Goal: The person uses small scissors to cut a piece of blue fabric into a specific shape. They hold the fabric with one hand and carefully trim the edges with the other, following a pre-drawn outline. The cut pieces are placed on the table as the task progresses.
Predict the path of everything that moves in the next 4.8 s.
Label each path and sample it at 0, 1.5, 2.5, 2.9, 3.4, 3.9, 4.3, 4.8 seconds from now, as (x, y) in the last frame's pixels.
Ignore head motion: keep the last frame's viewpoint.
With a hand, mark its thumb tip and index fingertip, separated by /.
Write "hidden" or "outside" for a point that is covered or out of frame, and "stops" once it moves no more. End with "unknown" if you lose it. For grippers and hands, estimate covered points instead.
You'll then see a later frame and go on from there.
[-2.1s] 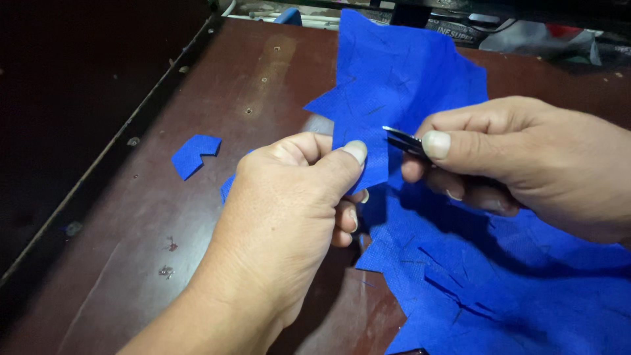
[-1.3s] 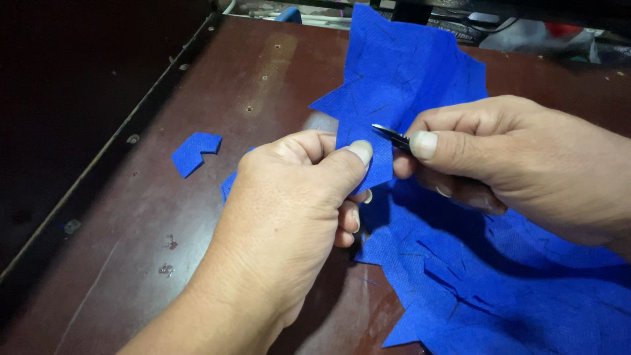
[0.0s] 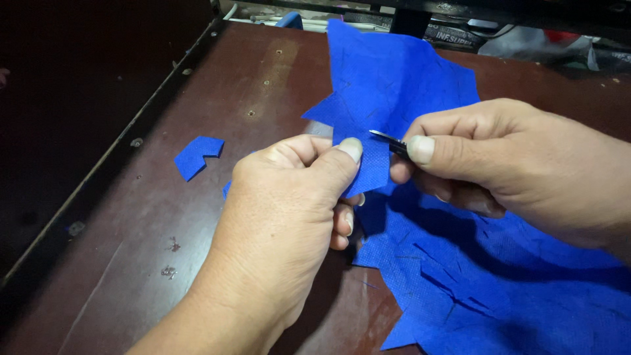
black thread snips: (402, 149) (414, 148) (424, 160) (420, 157) (384, 140) (382, 141) (375, 141) (381, 145)
large blue fabric sheet: (449, 222) (447, 220) (446, 222) (444, 222) (447, 221) (447, 223) (446, 224) (476, 236)
left hand: (357, 142)/(357, 174) (353, 137)/(348, 175) (358, 138)/(337, 182) (356, 138)/(339, 177) (360, 148)/(358, 181) (364, 149)/(354, 180) (371, 152)/(351, 191) (375, 159)/(356, 194)
right hand: (409, 141)/(399, 186) (417, 134)/(402, 185) (418, 132)/(398, 188) (413, 131)/(393, 184) (385, 142)/(416, 186) (384, 141)/(406, 183) (375, 138)/(402, 185) (382, 144)/(401, 192)

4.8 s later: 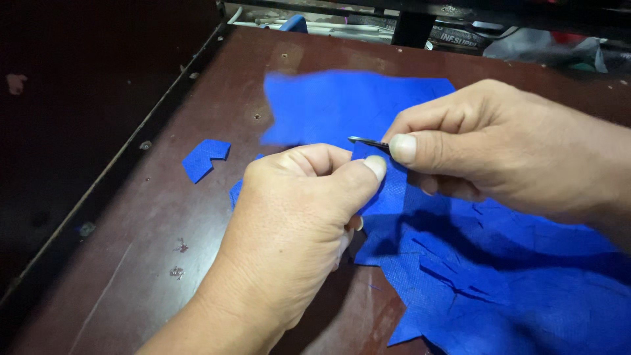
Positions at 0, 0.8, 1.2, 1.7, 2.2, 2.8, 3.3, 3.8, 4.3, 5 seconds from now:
black thread snips: (385, 148) (515, 185) (553, 119) (591, 209) (572, 226) (566, 233) (567, 229) (568, 238) stops
small pointed blue fabric piece: (386, 185) (395, 119) (449, 127) (535, 132) (526, 149) (520, 148) (509, 144) (522, 149) (522, 149) (528, 158)
left hand: (379, 161)/(360, 196) (382, 127)/(386, 119) (453, 144)/(434, 113) (519, 132)/(485, 154) (510, 149)/(479, 178) (504, 147)/(479, 176) (493, 146)/(470, 170) (504, 148)/(474, 180) (508, 151)/(486, 180) (516, 156)/(494, 186)
right hand: (385, 146)/(404, 194) (476, 204)/(465, 193) (516, 122)/(494, 122) (624, 135)/(548, 154) (570, 175)/(517, 188) (554, 173)/(513, 199) (557, 176)/(516, 195) (550, 174)/(513, 199) (552, 174)/(516, 200) (548, 176)/(527, 202)

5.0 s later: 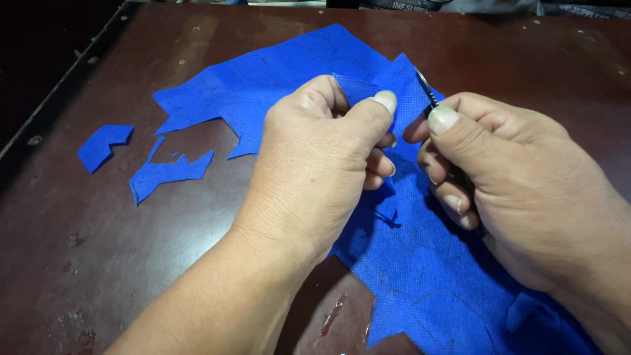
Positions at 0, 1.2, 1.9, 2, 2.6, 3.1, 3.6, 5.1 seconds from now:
black thread snips: (454, 172) (461, 169) (460, 167) (461, 167) (484, 143) (482, 117) (454, 151) (420, 109)
small pointed blue fabric piece: (396, 91) (410, 97) (411, 98) (410, 98) (396, 107) (414, 95) (364, 56) (387, 68)
left hand: (389, 92)/(369, 125) (403, 104)/(375, 133) (404, 107)/(380, 131) (404, 108)/(382, 130) (388, 113)/(345, 124) (409, 100)/(399, 103) (372, 75)/(355, 83) (389, 89)/(379, 96)
right hand: (430, 110)/(416, 140) (434, 107)/(434, 150) (435, 106)/(429, 143) (435, 107)/(429, 139) (479, 85)/(436, 110) (433, 128)/(445, 121) (452, 99)/(403, 116) (426, 113)/(397, 141)

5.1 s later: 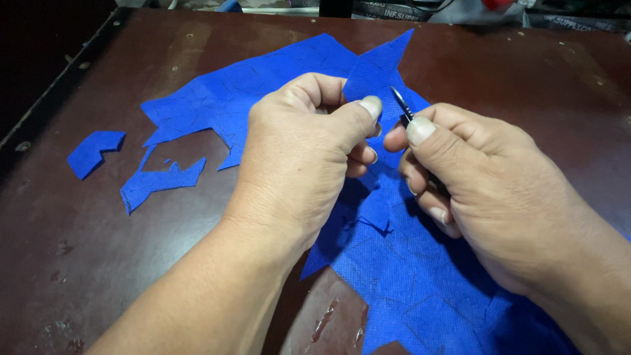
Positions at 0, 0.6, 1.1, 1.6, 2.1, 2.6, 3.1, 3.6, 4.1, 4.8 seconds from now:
black thread snips: (408, 118) (408, 120) (428, 165) (415, 159) (399, 135) (398, 129) (397, 127) (401, 133) (406, 135) (412, 142)
small pointed blue fabric piece: (376, 79) (378, 79) (348, 71) (370, 79) (380, 85) (379, 85) (381, 83) (372, 87) (360, 76) (379, 85)
left hand: (378, 99)/(368, 105) (376, 99)/(366, 105) (354, 92)/(341, 88) (346, 86)/(352, 82) (350, 94)/(357, 83) (358, 98)/(364, 91) (360, 99)/(364, 94) (354, 108)/(352, 79) (359, 91)/(343, 98) (365, 95)/(348, 100)
right hand: (413, 122)/(387, 149) (413, 121)/(386, 148) (420, 120)/(389, 145) (409, 124)/(377, 162) (404, 123)/(379, 159) (404, 127)/(383, 160) (403, 126)/(382, 159) (407, 124)/(383, 158) (409, 124)/(388, 163) (413, 121)/(389, 162)

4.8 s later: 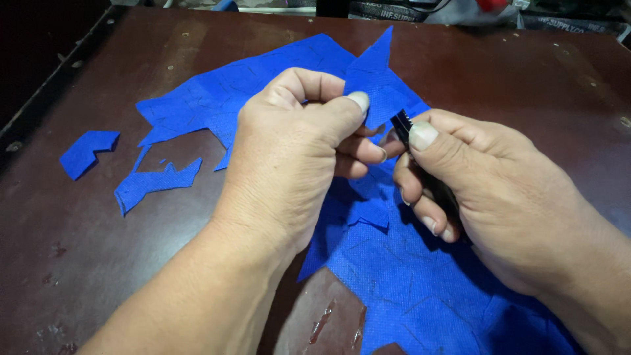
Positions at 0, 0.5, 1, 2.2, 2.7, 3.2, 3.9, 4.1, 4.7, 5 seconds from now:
black thread snips: (410, 143) (406, 136) (402, 134) (411, 150) (413, 154) (413, 153) (401, 127) stops
small pointed blue fabric piece: (378, 87) (384, 94) (384, 95) (371, 81) (369, 87) (369, 90) (371, 93) (368, 92) (374, 102) (372, 100)
left hand: (363, 96)/(346, 101) (372, 103)/(359, 95) (372, 106)/(362, 97) (374, 87)/(368, 94) (371, 100)/(360, 98) (374, 98)/(352, 101) (373, 105)/(357, 106) (372, 100)/(352, 103) (378, 122)/(361, 89) (378, 119)/(359, 92)
right hand: (411, 122)/(387, 163) (408, 125)/(390, 166) (404, 135)/(388, 169) (412, 123)/(380, 154) (412, 124)/(382, 153) (413, 120)/(386, 155) (406, 121)/(386, 156) stops

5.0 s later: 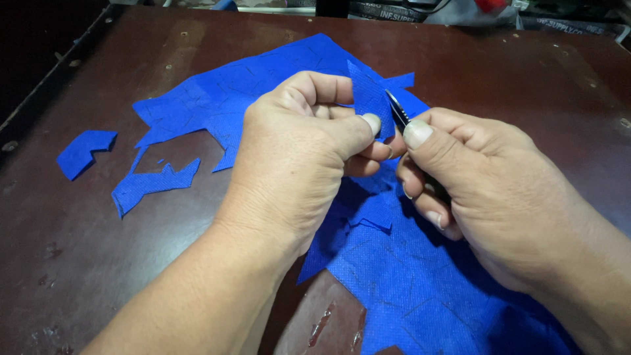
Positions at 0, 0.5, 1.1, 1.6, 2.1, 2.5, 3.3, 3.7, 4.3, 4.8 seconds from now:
black thread snips: (402, 126) (400, 128) (400, 125) (409, 142) (435, 165) (465, 131) (429, 160) (405, 158) (395, 130) (394, 129)
small pointed blue fabric piece: (372, 99) (373, 100) (374, 101) (367, 98) (364, 100) (396, 141) (365, 94) (369, 96) (375, 112) (377, 108)
left hand: (378, 119)/(359, 91) (373, 122)/(367, 95) (377, 124)/(368, 100) (371, 112)/(364, 100) (352, 94)/(367, 81) (387, 134)/(383, 84) (354, 91)/(341, 85) (355, 94)/(345, 88) (371, 115)/(359, 99) (373, 111)/(361, 99)
right hand: (407, 122)/(382, 155) (403, 125)/(387, 161) (403, 125)/(388, 161) (413, 119)/(387, 158) (431, 121)/(392, 151) (418, 126)/(423, 111) (427, 120)/(385, 149) (402, 126)/(371, 164) (399, 122)/(390, 163) (399, 123)/(392, 172)

